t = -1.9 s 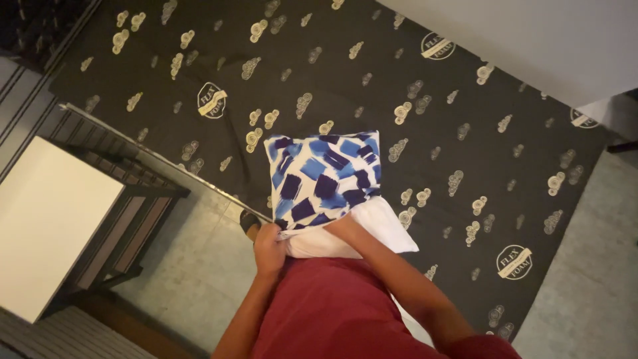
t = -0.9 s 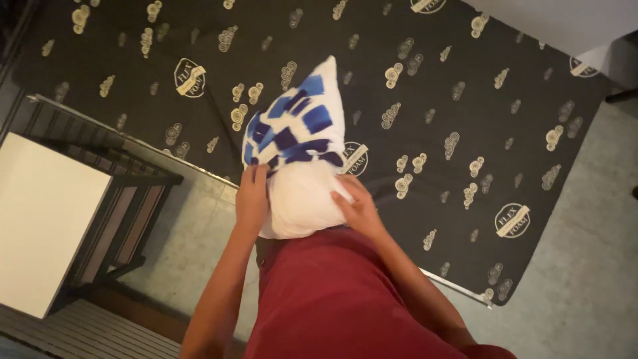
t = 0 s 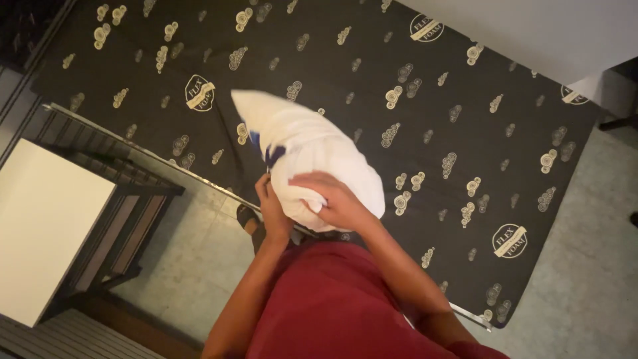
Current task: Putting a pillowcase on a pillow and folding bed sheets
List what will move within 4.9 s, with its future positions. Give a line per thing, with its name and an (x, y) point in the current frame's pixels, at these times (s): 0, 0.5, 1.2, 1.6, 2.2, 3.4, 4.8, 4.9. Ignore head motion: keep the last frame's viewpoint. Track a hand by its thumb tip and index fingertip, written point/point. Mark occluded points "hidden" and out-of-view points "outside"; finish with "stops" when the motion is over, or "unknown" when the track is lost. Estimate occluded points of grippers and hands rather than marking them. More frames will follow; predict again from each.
blue and white patterned pillowcase: (299, 140) (294, 137) (300, 137) (282, 130) (279, 135) (281, 176) (297, 175) (295, 175)
white pillow: (321, 175) (303, 184) (289, 176) (285, 173) (279, 175) (287, 201) (301, 194) (299, 194)
left hand: (284, 188)/(274, 177) (270, 181)/(265, 163) (263, 172)/(269, 150) (266, 176)/(267, 160) (263, 171)/(264, 158) (248, 240)/(243, 227) (275, 236)/(278, 230) (278, 235)/(282, 230)
right hand: (303, 204)/(293, 183) (290, 239)/(275, 214) (287, 199)/(280, 187) (283, 183)/(290, 170) (278, 195)/(273, 178) (330, 198)/(325, 190) (337, 210)/(330, 191) (339, 205)/(328, 187)

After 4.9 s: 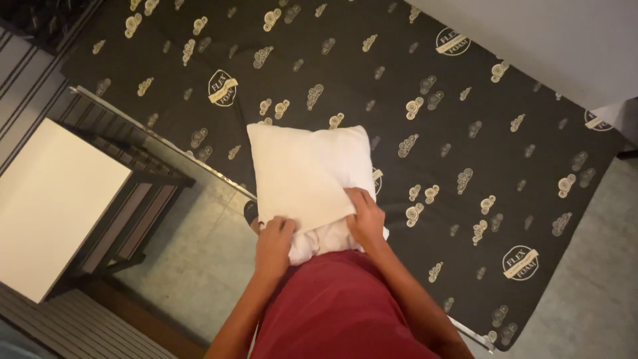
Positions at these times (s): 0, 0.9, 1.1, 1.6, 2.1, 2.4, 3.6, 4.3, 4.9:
blue and white patterned pillowcase: (311, 177) (312, 188) (308, 185) (304, 187) (301, 192) (307, 189) (314, 188) (310, 189) (317, 189)
white pillow: (314, 196) (314, 201) (310, 199) (309, 214) (306, 214) (307, 208) (316, 205) (316, 205) (327, 203)
left hand: (289, 235)/(293, 231) (274, 244)/(280, 233) (280, 253)/(274, 235) (230, 221)/(235, 229) (346, 234)/(354, 210) (341, 211)/(342, 202) (260, 238)/(253, 220) (265, 235)/(267, 236) (285, 223)/(284, 224)
right hand: (353, 211)/(344, 193) (384, 232)/(381, 223) (378, 226)/(372, 220) (380, 211)/(376, 208) (370, 204)/(369, 203) (372, 209)/(369, 204) (298, 232)/(285, 225) (280, 225)/(280, 221) (295, 230)/(293, 223)

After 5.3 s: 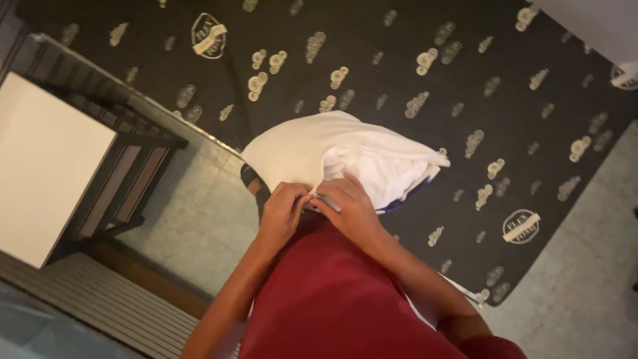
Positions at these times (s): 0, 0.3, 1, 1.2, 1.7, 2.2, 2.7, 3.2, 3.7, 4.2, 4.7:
blue and white patterned pillowcase: (329, 152) (341, 153) (345, 154) (345, 154) (324, 159) (325, 158) (321, 169) (319, 168) (328, 160) stops
white pillow: (347, 166) (358, 164) (362, 166) (360, 166) (334, 178) (327, 174) (321, 176) (319, 176) (331, 177) (330, 172) (333, 168)
left hand: (313, 195)/(310, 196) (323, 197)/(321, 197) (335, 200)/(334, 201) (329, 199)/(326, 200) (363, 215)/(375, 200) (357, 186)/(357, 178) (368, 215)/(375, 187) (383, 194)/(389, 179) (329, 226)/(332, 217) (298, 212)/(299, 206) (316, 215)/(316, 213)
right hand: (313, 202)/(317, 192) (322, 203)/(328, 193) (339, 202)/(338, 197) (358, 196)/(358, 187) (415, 171)/(415, 168) (410, 173)/(400, 179) (396, 173)/(391, 169) (400, 174)/(391, 174) (438, 156)/(428, 164) (443, 141)/(444, 136) (315, 222)/(308, 198)

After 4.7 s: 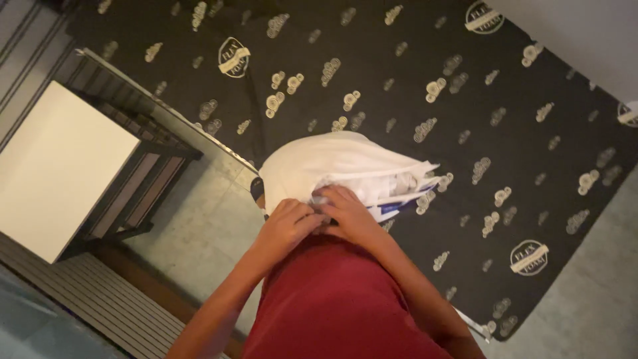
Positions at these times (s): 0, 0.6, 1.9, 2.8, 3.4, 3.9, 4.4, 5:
blue and white patterned pillowcase: (334, 168) (347, 162) (360, 174) (358, 175) (358, 172) (358, 166) (358, 172) (354, 174)
white pillow: (339, 179) (356, 167) (372, 180) (370, 181) (368, 178) (369, 170) (368, 177) (364, 179)
left hand: (319, 223)/(320, 221) (318, 204)/(311, 198) (351, 234)/(345, 233) (352, 234)/(346, 231) (352, 213)/(352, 212) (353, 204)/(351, 203) (354, 217)/(353, 211) (346, 220)/(342, 227)
right hand: (319, 232)/(313, 208) (350, 211)/(353, 205) (354, 220)/(361, 213) (357, 226)/(360, 223) (357, 218)/(363, 217) (361, 204)/(364, 201) (363, 219)/(367, 219) (356, 224)/(361, 226)

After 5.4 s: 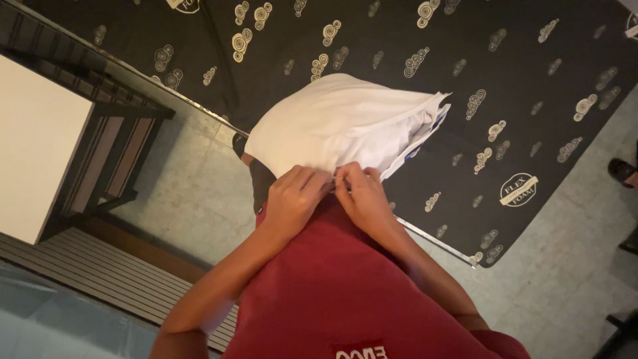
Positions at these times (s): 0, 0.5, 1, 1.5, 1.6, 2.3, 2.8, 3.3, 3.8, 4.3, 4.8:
blue and white patterned pillowcase: (337, 123) (337, 122) (351, 102) (277, 57) (269, 61) (273, 53) (318, 96) (315, 109) (311, 117) stops
white pillow: (349, 130) (349, 127) (359, 100) (280, 51) (275, 55) (261, 60) (308, 107) (302, 119) (300, 128) stops
left hand: (327, 180)/(326, 178) (331, 182)/(327, 184) (329, 149)/(322, 141) (266, 121)/(268, 118) (280, 121)/(280, 113) (288, 105)/(293, 105) (352, 149)/(354, 148) (347, 180)/(340, 177) (343, 207)/(330, 196) (337, 201)/(332, 199) (338, 203)/(334, 204)
right hand: (337, 182)/(340, 179) (341, 183)/(346, 182) (333, 147)/(336, 146) (286, 147)/(295, 118) (293, 127)/(304, 112) (310, 103)/(312, 101) (351, 161)/(360, 154) (345, 180)/(352, 178) (341, 197)/(347, 193) (337, 201)/(349, 192) (338, 207)/(353, 203)

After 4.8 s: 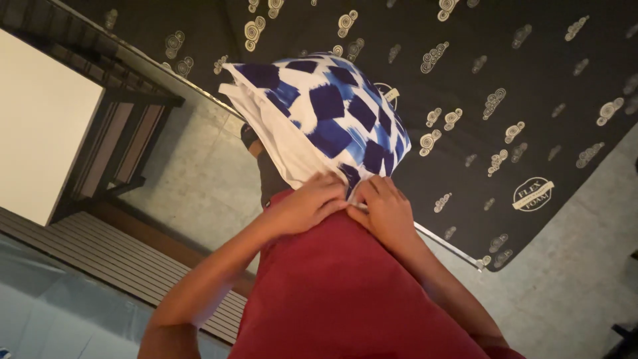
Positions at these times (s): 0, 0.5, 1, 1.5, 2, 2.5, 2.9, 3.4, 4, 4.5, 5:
blue and white patterned pillowcase: (324, 117) (322, 116) (309, 99) (315, 101) (312, 106) (315, 106) (320, 104) (324, 98) (324, 99) (321, 100) (329, 91)
white pillow: (312, 128) (310, 126) (297, 109) (303, 110) (300, 115) (303, 114) (306, 114) (311, 109) (312, 111) (309, 111) (317, 106)
left hand: (347, 202)/(343, 203) (340, 197)/(344, 193) (328, 182)/(320, 176) (327, 181)/(319, 186) (332, 193)/(326, 192) (332, 184)/(326, 177) (336, 191)/(329, 196) (340, 181)/(333, 188) (353, 162)/(344, 174) (350, 155)/(341, 164) (372, 197)/(365, 173)
right hand: (346, 206)/(363, 202) (339, 200)/(358, 199) (329, 189)/(343, 192) (323, 189)/(343, 183) (334, 196)/(342, 193) (335, 193)/(349, 194) (335, 195)/(347, 184) (341, 181)/(339, 174) (341, 188)/(340, 184) (347, 184)/(341, 183) (362, 176)/(362, 174)

